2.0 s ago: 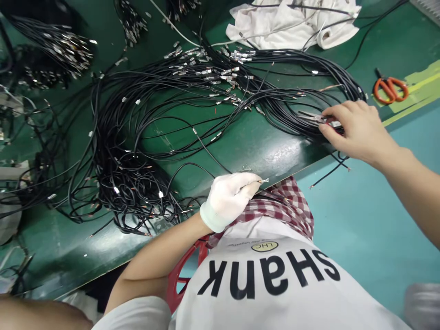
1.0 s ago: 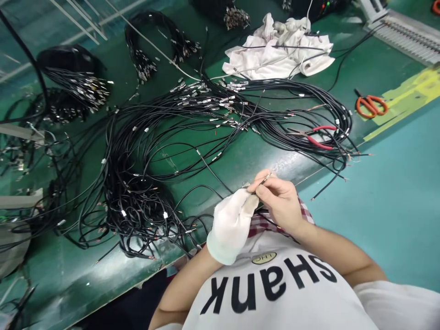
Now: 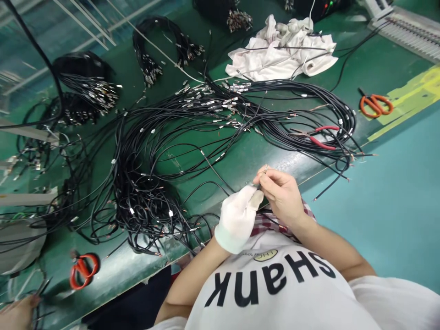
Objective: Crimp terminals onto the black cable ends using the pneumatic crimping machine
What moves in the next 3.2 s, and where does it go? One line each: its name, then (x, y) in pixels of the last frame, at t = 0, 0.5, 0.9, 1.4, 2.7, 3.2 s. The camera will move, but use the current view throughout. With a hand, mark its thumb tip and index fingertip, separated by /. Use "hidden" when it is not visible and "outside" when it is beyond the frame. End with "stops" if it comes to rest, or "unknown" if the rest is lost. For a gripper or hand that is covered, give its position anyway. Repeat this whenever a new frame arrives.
single black cable: (210, 182) (213, 181) (226, 185) (255, 167) (266, 105) (269, 105)
left hand: (258, 193)/(260, 200) (256, 199)/(252, 199) (271, 223)/(263, 203) (262, 168)/(258, 172) (265, 109)/(264, 107) (271, 114)/(265, 111)
right hand: (258, 177)/(254, 184) (269, 178)/(265, 179) (282, 181)/(280, 182) (301, 154)/(292, 147) (299, 152)/(291, 151) (297, 153)/(291, 152)

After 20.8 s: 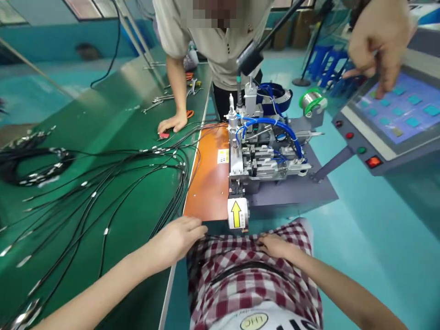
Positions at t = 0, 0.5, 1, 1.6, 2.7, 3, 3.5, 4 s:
black cable with stripped end: (188, 179) (193, 174) (192, 176) (195, 172) (199, 172) (199, 171) stops
left hand: (192, 234)/(200, 235) (203, 210)/(212, 206) (234, 210)/(237, 205) (233, 196)/(238, 196) (238, 198)/(238, 198) (238, 195)/(239, 193) stops
right hand: (260, 251)/(259, 249) (245, 210)/(245, 201) (240, 204)/(240, 206) (240, 194)/(238, 194) (243, 194)/(244, 195) (241, 195)/(241, 196) (240, 197)/(240, 199) (240, 198)/(239, 200)

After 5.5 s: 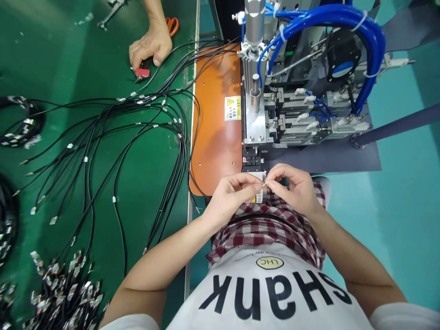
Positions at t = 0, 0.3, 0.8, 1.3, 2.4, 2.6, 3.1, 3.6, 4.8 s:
black cable with stripped end: (194, 143) (194, 141) (198, 143) (197, 146) (197, 148) (198, 148) (199, 149) (199, 149) (188, 152)
left hand: (266, 187)/(264, 187) (268, 190)/(265, 189) (263, 187)/(261, 186) (264, 190)/(260, 190) (264, 189)/(259, 190) (264, 189)/(260, 190) (264, 189)/(261, 190) (264, 189)/(261, 190) (245, 164)/(249, 162)
right hand: (268, 182)/(270, 186) (271, 182)/(271, 186) (263, 190)/(264, 194) (263, 187)/(264, 188) (266, 185)/(265, 185) (263, 187)/(263, 188) (262, 189)/(263, 188) (262, 188)/(263, 188) (267, 158)/(267, 162)

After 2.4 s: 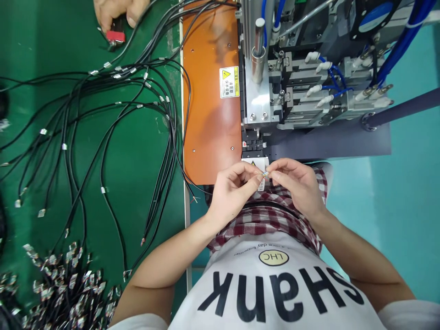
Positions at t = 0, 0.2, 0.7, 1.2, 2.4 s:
black cable with stripped end: (186, 128) (187, 129) (187, 129) (188, 129) (176, 134)
left hand: (269, 178)/(263, 179) (270, 178)/(264, 179) (270, 178)/(265, 179) (269, 178)/(265, 179) (246, 148)/(250, 147)
right hand: (271, 173)/(269, 172) (268, 175)/(267, 176) (266, 177)/(267, 176) (266, 176)/(267, 176) (271, 142)/(271, 146)

